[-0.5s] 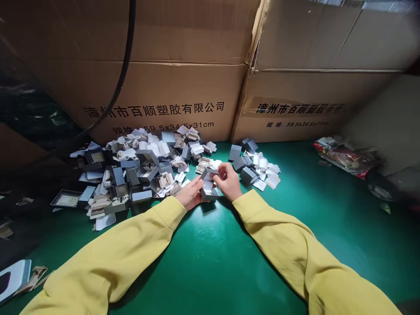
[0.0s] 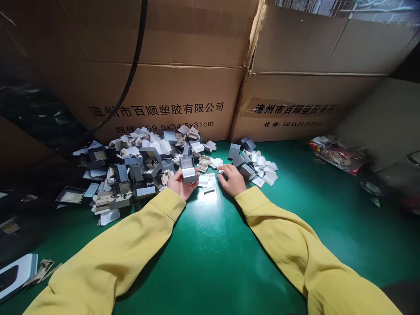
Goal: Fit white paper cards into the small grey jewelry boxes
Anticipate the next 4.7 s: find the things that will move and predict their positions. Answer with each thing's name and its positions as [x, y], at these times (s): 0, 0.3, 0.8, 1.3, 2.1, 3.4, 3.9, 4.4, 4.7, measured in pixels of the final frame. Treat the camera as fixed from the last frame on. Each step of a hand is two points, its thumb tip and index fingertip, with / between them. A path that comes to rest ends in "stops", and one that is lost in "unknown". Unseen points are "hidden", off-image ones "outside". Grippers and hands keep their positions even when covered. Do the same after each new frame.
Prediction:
grey hinged jewelry box: [188, 170] [191, 171] [196, 175] [204, 180] [201, 180] [201, 181] [201, 180] [200, 177] [195, 175]
white paper card: [220, 171] [220, 170] [223, 170] [218, 178] [214, 180] [216, 180] [216, 180] [214, 178] [209, 177]
left hand: [181, 169]/[193, 164] [184, 170]/[196, 166] [189, 171]/[201, 168] [197, 175]/[208, 172] [195, 174]/[207, 172] [196, 174]/[206, 173] [195, 174]/[206, 174] [193, 173]/[205, 170] [189, 172]/[199, 168]
right hand: [221, 173]/[218, 170] [221, 174]/[223, 167] [224, 174]/[224, 167] [221, 184]/[217, 173] [216, 187]/[214, 173] unknown

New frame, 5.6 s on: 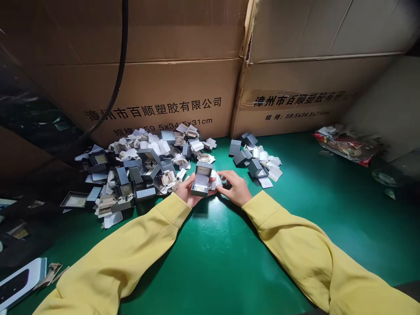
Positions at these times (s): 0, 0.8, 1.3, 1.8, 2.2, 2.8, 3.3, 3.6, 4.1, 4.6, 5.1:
grey hinged jewelry box: [202, 179] [203, 180] [205, 182] [200, 177] [206, 174] [211, 181] stops
white paper card: [216, 180] [216, 180] [218, 181] [228, 168] [223, 170] [225, 171] [218, 183] [219, 181] [217, 184] stops
left hand: [195, 172]/[209, 171] [196, 172]/[209, 172] [198, 173]/[210, 172] [192, 170]/[202, 167] [202, 176]/[205, 168] [212, 193]/[212, 173] [214, 193]/[212, 174] [213, 192]/[212, 172] [212, 193]/[210, 169] [211, 191]/[210, 168] [210, 187]/[209, 168]
right hand: [219, 186]/[216, 175] [220, 187]/[215, 171] [219, 188]/[215, 173] [227, 174]/[228, 166] [223, 176]/[223, 168] [224, 179]/[225, 165] [216, 188]/[214, 177] [216, 187]/[215, 176] [217, 189]/[214, 178] [217, 192]/[215, 180] [222, 191]/[219, 185]

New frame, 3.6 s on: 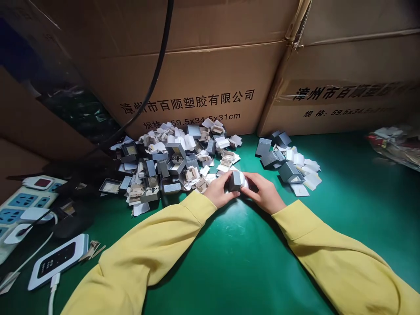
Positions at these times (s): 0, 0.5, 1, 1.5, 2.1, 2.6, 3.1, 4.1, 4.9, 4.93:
white paper card: [244, 182] [243, 185] [242, 186] [242, 186] [241, 191] [244, 193] [247, 194] [251, 192] hidden hidden
right hand: [241, 188]/[240, 176] [242, 190]/[239, 177] [241, 194]/[240, 180] [248, 194]/[244, 186] [243, 201]/[242, 195] [245, 199]/[242, 198] [249, 196]/[248, 189] [248, 196]/[244, 191] [244, 197]/[242, 190] [245, 197]/[242, 190]

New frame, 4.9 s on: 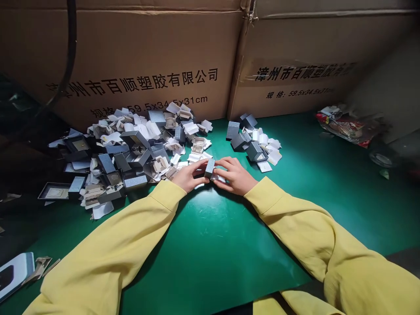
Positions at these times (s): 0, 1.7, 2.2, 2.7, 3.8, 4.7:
grey hinged jewelry box: [211, 170] [209, 171] [215, 173] [211, 168] [211, 170] [222, 180]
left hand: [209, 182]/[210, 161] [210, 180]/[211, 159] [210, 180]/[209, 160] [210, 179]/[210, 160] [210, 181]/[211, 161] [214, 188]/[223, 175]
right hand: [215, 182]/[212, 176] [223, 207]/[208, 208] unknown

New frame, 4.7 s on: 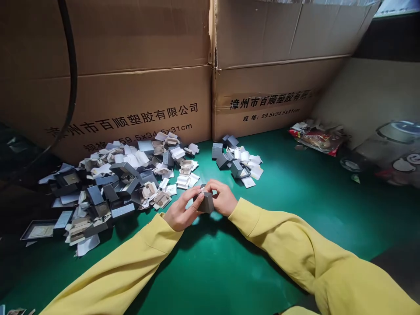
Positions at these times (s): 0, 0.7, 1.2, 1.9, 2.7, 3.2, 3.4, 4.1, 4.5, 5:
grey hinged jewelry box: [205, 202] [237, 150] [237, 162] [236, 175] stops
grey hinged jewelry box: [168, 158] [168, 158] [168, 158] [168, 158] [168, 158] [168, 158] [168, 158] [163, 155] [175, 160] [196, 183]
left hand: [201, 209]/[205, 197] [235, 162]/[239, 146] [238, 151]/[240, 139] [186, 195]/[192, 176] [194, 196]/[188, 170] [187, 192]/[189, 186] [189, 197]/[195, 194] [173, 164]/[170, 152] [162, 164]/[160, 161] [184, 182]/[198, 184]
right hand: [203, 196]/[207, 198] [233, 161]/[231, 152] [245, 157]/[244, 151] [199, 195]/[204, 205] [184, 198]/[188, 196] [184, 196]/[183, 198] [181, 200]/[181, 199] [211, 165]/[209, 179] [200, 173]/[199, 180] [202, 178]/[198, 176]

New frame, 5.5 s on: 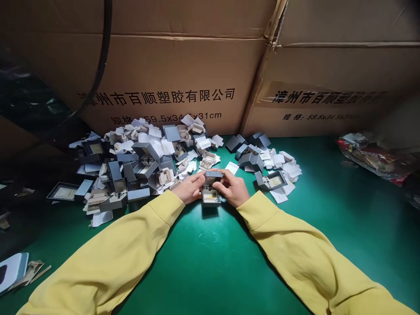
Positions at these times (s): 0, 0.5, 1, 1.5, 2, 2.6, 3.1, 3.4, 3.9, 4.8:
grey hinged jewelry box: [212, 188] [205, 185] [204, 181] [206, 179] [209, 181] [209, 182] [209, 182] [209, 182] [210, 183] [209, 179]
white paper card: [232, 168] [229, 168] [226, 166] [226, 170] [209, 186] [209, 186] [211, 184] [212, 184] [212, 187] [210, 182]
left hand: [207, 177]/[216, 172] [204, 170]/[210, 170] [201, 169]/[209, 167] [204, 172]/[209, 165] [205, 173]/[210, 166] [205, 175]/[210, 167] [207, 175]/[211, 169] [208, 175]/[211, 168] [208, 177]/[210, 167] [207, 176]/[208, 164]
right hand: [215, 182]/[214, 175] [230, 171]/[230, 173] [229, 167]/[229, 169] [229, 172]/[227, 169] [215, 184]/[211, 183] [218, 183]/[210, 184] [221, 179]/[214, 182] [220, 180]/[215, 184] [221, 183]/[216, 186] [218, 179]/[214, 174]

